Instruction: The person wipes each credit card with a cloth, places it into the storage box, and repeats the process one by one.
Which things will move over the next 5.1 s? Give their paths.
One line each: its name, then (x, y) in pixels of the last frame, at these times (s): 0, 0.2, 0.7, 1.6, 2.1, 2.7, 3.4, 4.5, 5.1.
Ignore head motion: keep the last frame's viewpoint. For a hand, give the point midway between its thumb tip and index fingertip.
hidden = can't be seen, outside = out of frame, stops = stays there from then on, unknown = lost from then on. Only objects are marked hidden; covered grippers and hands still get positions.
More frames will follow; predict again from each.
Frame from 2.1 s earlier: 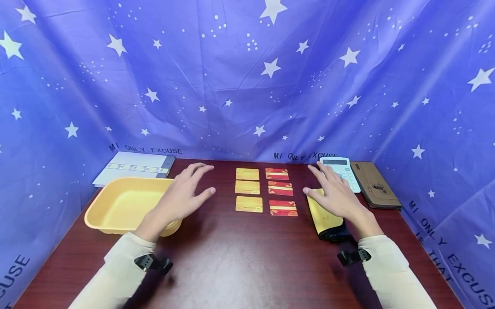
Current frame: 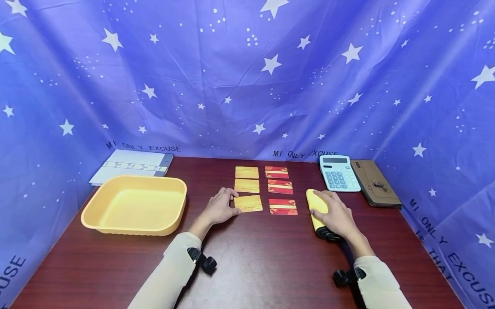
yellow credit card: (248, 203) (247, 203) (246, 197) (247, 176) (246, 178) (240, 178) (244, 180) (248, 172) (244, 170)
folded yellow and black cloth: (321, 213) (321, 213) (312, 205) (271, 186) (265, 188) (258, 192) (263, 191) (280, 183) (283, 180)
left hand: (243, 205) (242, 205) (239, 196) (241, 175) (247, 174) (247, 175) (248, 177) (237, 170) (233, 172)
right hand: (318, 202) (318, 201) (310, 192) (270, 177) (263, 180) (255, 185) (257, 183) (278, 172) (281, 171)

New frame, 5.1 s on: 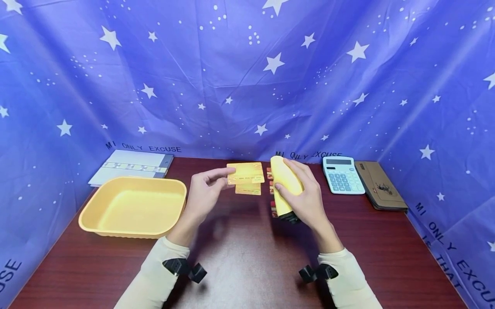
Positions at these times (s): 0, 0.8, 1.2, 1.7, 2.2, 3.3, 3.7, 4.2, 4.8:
yellow credit card: (245, 173) (243, 172) (240, 168) (242, 172) (248, 177) (247, 182) (242, 183) (243, 183) (250, 183)
folded yellow and black cloth: (285, 185) (285, 185) (284, 186) (280, 188) (277, 190) (266, 197) (261, 199) (262, 200) (272, 193)
left hand: (234, 174) (233, 172) (229, 167) (231, 168) (238, 173) (247, 179) stops
right hand: (284, 173) (283, 174) (282, 174) (279, 176) (275, 178) (262, 186) (257, 191) (258, 191) (269, 182)

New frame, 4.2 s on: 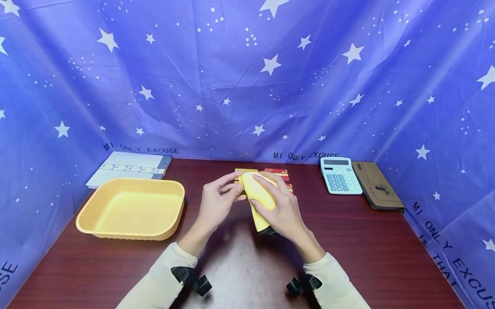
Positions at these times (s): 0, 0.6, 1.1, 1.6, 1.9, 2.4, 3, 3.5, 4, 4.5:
yellow credit card: (241, 184) (248, 183) (250, 180) (246, 173) (218, 167) (163, 180) (152, 201) (151, 201) (155, 205) (155, 205)
folded yellow and black cloth: (260, 200) (270, 194) (277, 190) (281, 188) (282, 187) (281, 187) (282, 187) (282, 187) (285, 187) (303, 181)
left hand: (246, 180) (244, 179) (242, 177) (233, 168) (203, 161) (150, 176) (141, 193) (139, 193) (146, 187) (217, 187)
right hand: (256, 191) (267, 182) (273, 178) (279, 174) (281, 174) (281, 174) (281, 175) (281, 175) (283, 175) (303, 166)

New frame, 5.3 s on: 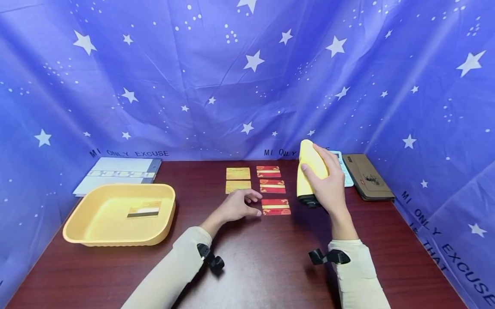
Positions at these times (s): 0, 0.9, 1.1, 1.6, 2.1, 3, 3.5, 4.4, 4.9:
red credit card: (276, 207) (276, 207) (276, 207) (278, 211) (253, 186) (234, 175) (234, 177) (235, 179) (234, 182)
folded yellow and black cloth: (311, 172) (312, 171) (311, 172) (309, 173) (302, 173) (273, 183) (265, 188) (260, 191) (254, 195)
left hand: (265, 207) (270, 209) (270, 208) (270, 208) (245, 185) (223, 175) (225, 177) (231, 178) (236, 180)
right hand: (311, 156) (314, 156) (313, 156) (310, 156) (301, 159) (271, 171) (261, 177) (257, 181) (249, 186)

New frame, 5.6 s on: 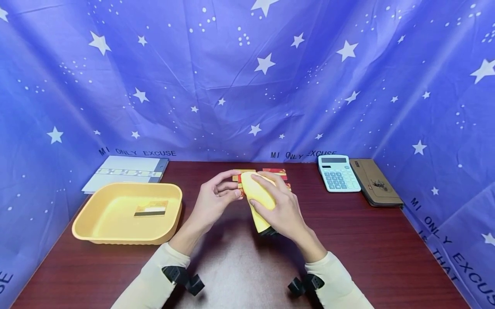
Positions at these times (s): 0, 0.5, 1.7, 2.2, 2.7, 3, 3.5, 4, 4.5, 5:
red credit card: (240, 185) (246, 183) (248, 179) (243, 175) (240, 173) (239, 173) (241, 176) (242, 177) (244, 178) (245, 182)
folded yellow and black cloth: (259, 201) (270, 193) (281, 189) (281, 189) (281, 189) (280, 189) (280, 190) (280, 189) (276, 191) (269, 195)
left hand: (244, 183) (241, 183) (235, 181) (231, 178) (228, 175) (226, 176) (228, 176) (229, 175) (232, 177) (238, 180)
right hand: (255, 190) (266, 182) (278, 176) (278, 176) (278, 177) (278, 177) (277, 177) (277, 177) (272, 180) (265, 184)

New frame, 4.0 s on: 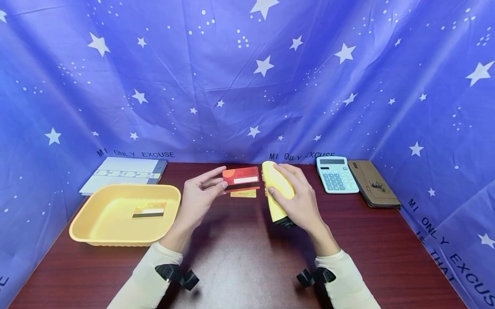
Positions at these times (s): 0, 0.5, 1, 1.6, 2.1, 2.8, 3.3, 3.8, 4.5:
red credit card: (241, 179) (243, 179) (244, 184) (238, 184) (235, 181) (244, 189) (249, 189) (246, 183) (198, 179)
folded yellow and black cloth: (278, 191) (275, 192) (268, 197) (259, 204) (256, 205) (264, 199) (275, 192) (283, 189) (284, 188)
left hand: (228, 176) (231, 178) (237, 181) (241, 184) (242, 185) (243, 187) (242, 186) (233, 181) (185, 173)
right hand: (276, 179) (271, 181) (264, 186) (254, 194) (250, 196) (260, 188) (271, 180) (280, 175) (281, 175)

